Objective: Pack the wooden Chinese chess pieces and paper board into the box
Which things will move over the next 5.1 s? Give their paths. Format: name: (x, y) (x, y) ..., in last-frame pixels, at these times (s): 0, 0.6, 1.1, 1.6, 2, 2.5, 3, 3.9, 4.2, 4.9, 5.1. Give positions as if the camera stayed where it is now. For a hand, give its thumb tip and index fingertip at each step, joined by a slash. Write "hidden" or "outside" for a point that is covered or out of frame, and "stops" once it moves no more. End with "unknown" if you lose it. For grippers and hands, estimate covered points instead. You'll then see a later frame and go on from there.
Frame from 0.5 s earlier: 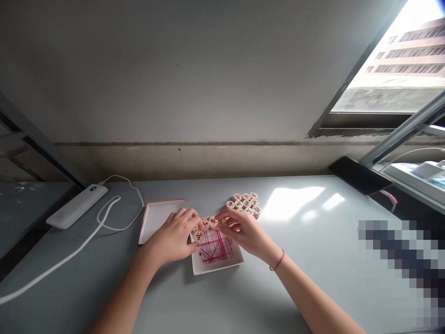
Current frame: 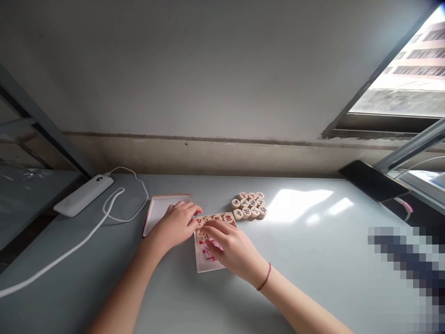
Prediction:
stacked wooden chess pieces, black character: (236, 203) (236, 203) (236, 203) (232, 201) (210, 219) (209, 233) (210, 235) (209, 232) (209, 232) hidden hidden
stacked wooden chess pieces, red character: hidden hidden hidden hidden hidden hidden (241, 197) (240, 195) (239, 195) (216, 229) (218, 233)
left hand: (194, 218)/(201, 218) (192, 217)/(199, 222) (190, 213)/(198, 217) (191, 210)/(198, 208) (212, 224)/(219, 214) (206, 238)/(212, 236) (206, 237)/(211, 215) (216, 237)/(217, 213) (224, 239)/(216, 209) (217, 233)/(220, 232) (218, 236)/(222, 235)
right hand: (212, 239)/(200, 235) (209, 238)/(206, 240) (229, 205)/(229, 202) (226, 202)/(227, 201) (213, 219)/(216, 215) (227, 217)/(225, 213) (214, 240)/(214, 241) (242, 196)/(243, 193) (239, 196)/(237, 194) (235, 210)/(235, 208) (235, 213)/(234, 210)

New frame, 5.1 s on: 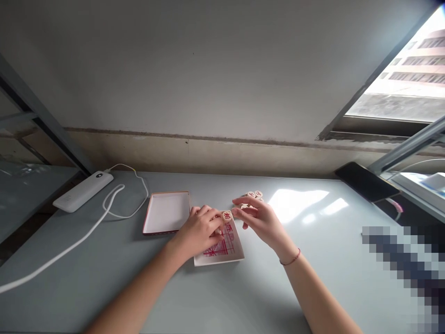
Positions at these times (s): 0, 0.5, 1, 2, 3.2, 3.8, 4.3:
stacked wooden chess pieces, red character: hidden hidden hidden (251, 195) hidden (245, 190) (220, 210)
left hand: (217, 232)/(221, 232) (219, 228)/(220, 230) (211, 230)/(211, 220) (212, 231)/(215, 218) (213, 235)/(217, 212) (215, 236)/(219, 210) (222, 217)/(225, 204)
right hand: (235, 210)/(233, 207) (232, 222)/(226, 218) (222, 231)/(219, 231) (225, 228)/(221, 232) (243, 194)/(243, 189) (242, 193)/(241, 192) (221, 217)/(218, 217)

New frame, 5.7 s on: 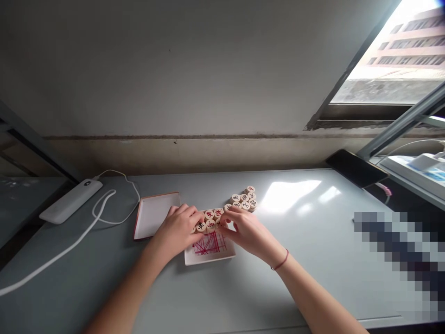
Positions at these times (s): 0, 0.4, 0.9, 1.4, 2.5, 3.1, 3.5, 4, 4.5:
stacked wooden chess pieces, black character: (201, 226) (201, 226) (200, 227) (201, 227) (189, 239) (189, 240) (189, 240) hidden hidden
stacked wooden chess pieces, red character: (250, 190) (250, 190) (250, 190) (250, 190) (250, 190) (250, 190) (250, 190) (207, 215) (200, 224)
left hand: (199, 230)/(200, 226) (201, 228)/(199, 226) (200, 230)/(197, 228) (200, 231)/(200, 228) (186, 245)/(188, 236) (198, 233)/(198, 227) (194, 208)/(197, 212) (207, 221)/(215, 213) (202, 232)/(200, 230)
right hand: (222, 227)/(223, 229) (225, 231)/(226, 231) (225, 231)/(225, 231) (225, 231)/(225, 231) (226, 231)/(225, 231) (249, 187)/(253, 190) (245, 188)/(249, 189) (206, 222)/(207, 218) (216, 218)/(210, 212)

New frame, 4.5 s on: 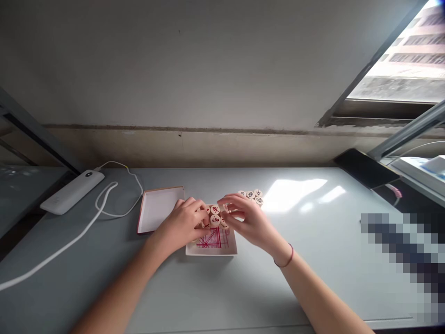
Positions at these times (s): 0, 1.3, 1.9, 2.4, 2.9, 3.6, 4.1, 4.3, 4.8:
stacked wooden chess pieces, black character: (241, 194) (240, 193) (236, 189) (210, 222) (208, 235) stops
left hand: (207, 228)/(205, 226) (191, 241)/(208, 211) (210, 235)/(210, 200) (208, 230)/(214, 226) (201, 237)/(202, 231) (203, 236)/(215, 212) (208, 235)/(213, 210) stops
right hand: (223, 214)/(217, 208) (239, 193)/(240, 197) (227, 192)/(228, 189) (219, 209)/(221, 207) (220, 235)/(210, 233) (210, 231)/(211, 235) (246, 213)/(232, 198) (251, 208)/(238, 195) (252, 197)/(245, 192)

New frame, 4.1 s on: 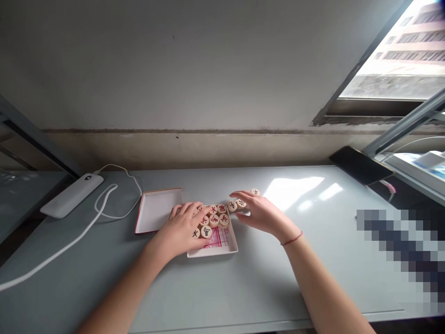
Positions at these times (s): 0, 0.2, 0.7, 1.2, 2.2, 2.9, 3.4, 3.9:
stacked wooden chess pieces, black character: hidden (252, 203) (254, 197) (249, 195) (219, 218) (220, 226) stops
single round wooden chess piece: hidden hidden hidden hidden (252, 186) (254, 176) (260, 184) hidden
left hand: (206, 235)/(211, 210) (206, 235)/(211, 210) (206, 237)/(211, 211) (206, 238)/(211, 211) (222, 233)/(222, 210) (221, 227)/(221, 229) (217, 227)/(218, 230) (215, 230)/(216, 237)
right hand: (243, 213)/(230, 198) (248, 208)/(235, 195) (248, 197)/(242, 192) (242, 193)/(240, 197) (222, 222)/(217, 219) (253, 168)/(256, 164) (256, 183)/(257, 183) (263, 206)/(258, 194)

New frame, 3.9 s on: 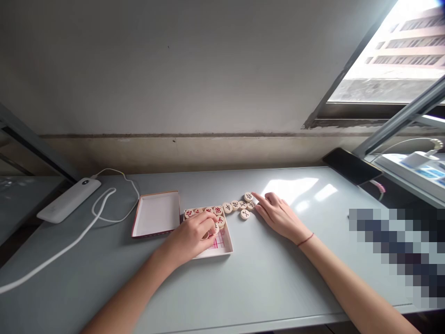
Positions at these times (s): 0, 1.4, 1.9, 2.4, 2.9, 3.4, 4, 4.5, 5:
stacked wooden chess pieces, black character: (227, 207) (227, 207) (227, 207) (227, 207) (227, 207) (217, 218) (227, 220) (223, 228) (221, 228)
left hand: (211, 231)/(212, 238) (211, 244)/(213, 215) (205, 238)/(205, 228) (203, 235)/(205, 225) (201, 235)/(205, 224) (215, 225)/(219, 213) (217, 232)/(218, 233) (217, 231)/(218, 229) (211, 238)/(211, 209)
right hand: (258, 207)/(253, 195) (217, 236)/(209, 234) (214, 235)/(210, 234) (246, 198)/(237, 195) (228, 211)/(222, 203) (219, 225)/(218, 215) (230, 225)/(225, 218) (228, 231)/(230, 229) (224, 234)/(223, 236)

